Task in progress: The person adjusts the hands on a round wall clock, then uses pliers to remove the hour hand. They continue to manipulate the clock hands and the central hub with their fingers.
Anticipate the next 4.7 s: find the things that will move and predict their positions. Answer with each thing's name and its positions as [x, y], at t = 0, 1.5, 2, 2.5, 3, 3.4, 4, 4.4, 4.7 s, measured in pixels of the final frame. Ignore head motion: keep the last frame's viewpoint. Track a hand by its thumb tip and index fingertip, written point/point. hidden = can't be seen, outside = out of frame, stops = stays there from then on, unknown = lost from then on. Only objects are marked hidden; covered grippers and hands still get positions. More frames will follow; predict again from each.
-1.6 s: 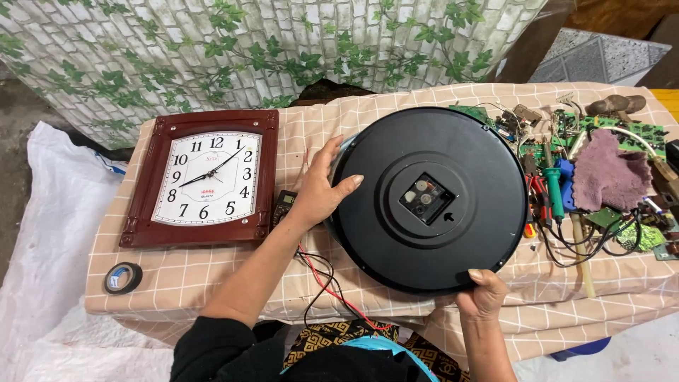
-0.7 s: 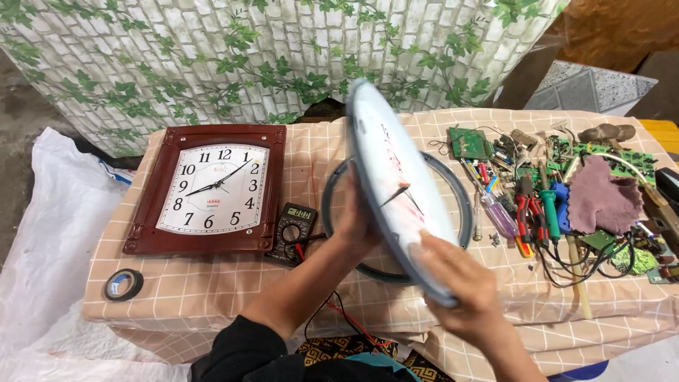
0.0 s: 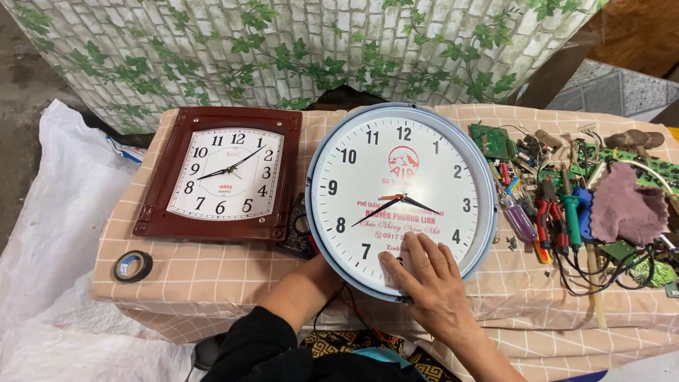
round wall clock: [401, 199] [412, 211] stops
left hand: [347, 163]/[394, 152] [319, 205]/[351, 199] [350, 162]/[386, 159] [348, 176]/[362, 173] [354, 178]/[358, 176] stops
right hand: [400, 284]/[386, 256] [440, 291]/[404, 252] [435, 296]/[401, 254] [425, 295]/[402, 257] [431, 220]/[429, 212] [421, 211]/[418, 209] stops

